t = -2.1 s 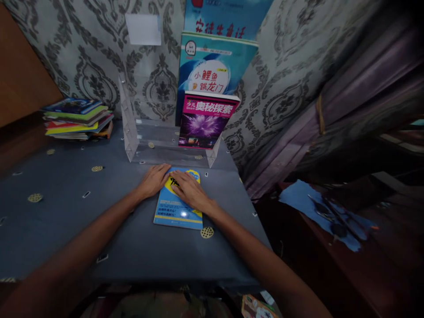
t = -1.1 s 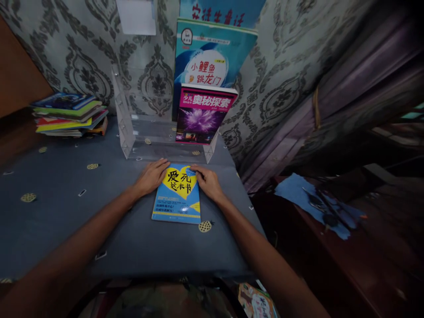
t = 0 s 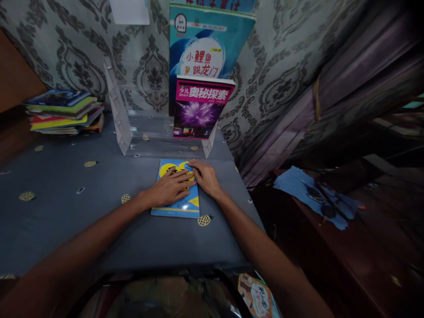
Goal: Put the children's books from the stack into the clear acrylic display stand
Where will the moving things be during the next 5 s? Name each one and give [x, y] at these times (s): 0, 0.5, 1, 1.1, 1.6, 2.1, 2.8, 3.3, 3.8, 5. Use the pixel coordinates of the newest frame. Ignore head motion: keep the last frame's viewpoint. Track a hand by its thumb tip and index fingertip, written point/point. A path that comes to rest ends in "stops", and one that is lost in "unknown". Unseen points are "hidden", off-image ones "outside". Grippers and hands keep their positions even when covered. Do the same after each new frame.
left hand: [189, 193]/[197, 185] [189, 194]/[196, 185] [189, 197]/[197, 190] [189, 196]/[197, 191] [190, 196]/[195, 191] [192, 203]/[196, 199] [191, 202]/[197, 200] [191, 205]/[198, 203] stops
right hand: [193, 169]/[185, 165] [194, 175]/[185, 168] [196, 182]/[187, 172] stops

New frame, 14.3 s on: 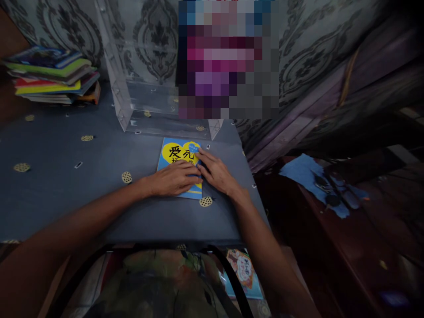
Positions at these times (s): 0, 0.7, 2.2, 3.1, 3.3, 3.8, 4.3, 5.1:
left hand: [194, 185]/[201, 183] [195, 185]/[202, 183] [195, 185]/[202, 184] [192, 189]/[202, 184] [187, 198]/[198, 196] [168, 202]/[183, 201] [168, 162]/[175, 153] [169, 157]/[170, 145]
right hand: [198, 166]/[193, 154] [198, 166]/[191, 154] [198, 167]/[193, 155] [195, 156]/[191, 146] [195, 169]/[192, 154] [193, 190]/[191, 170] [176, 168]/[173, 154] [192, 163]/[195, 149]

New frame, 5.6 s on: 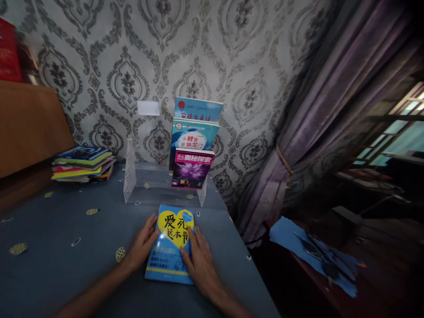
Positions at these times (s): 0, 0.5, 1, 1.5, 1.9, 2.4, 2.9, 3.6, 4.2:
blue book with yellow heart: [172, 242] [179, 238] [192, 169] [197, 158] [198, 155] [195, 160] [194, 163] [193, 167] [193, 168]
left hand: [158, 229]/[157, 215] [166, 222]/[167, 217] [175, 165]/[177, 157] [181, 155]/[183, 146] [183, 153]/[184, 143] [179, 158]/[180, 149] [179, 162]/[179, 159] [179, 165]/[179, 158] [177, 165]/[179, 161]
right hand: [182, 248]/[187, 228] [193, 235]/[191, 223] [203, 178]/[201, 174] [207, 166]/[205, 162] [208, 162]/[206, 157] [206, 165]/[204, 161] [206, 171]/[205, 169] [207, 170]/[205, 164] [206, 171]/[203, 167]

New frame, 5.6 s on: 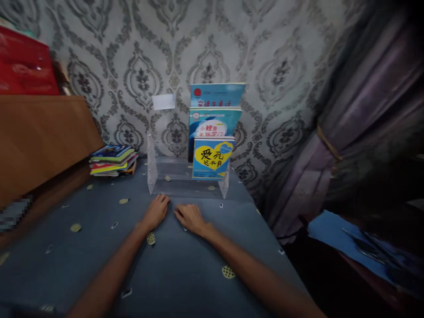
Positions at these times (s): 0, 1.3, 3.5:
left hand: [166, 204]/[171, 204] [115, 164]/[117, 162] [104, 170]/[109, 164]
right hand: [176, 212]/[177, 214] [160, 208]/[166, 217] [164, 212]/[165, 218]

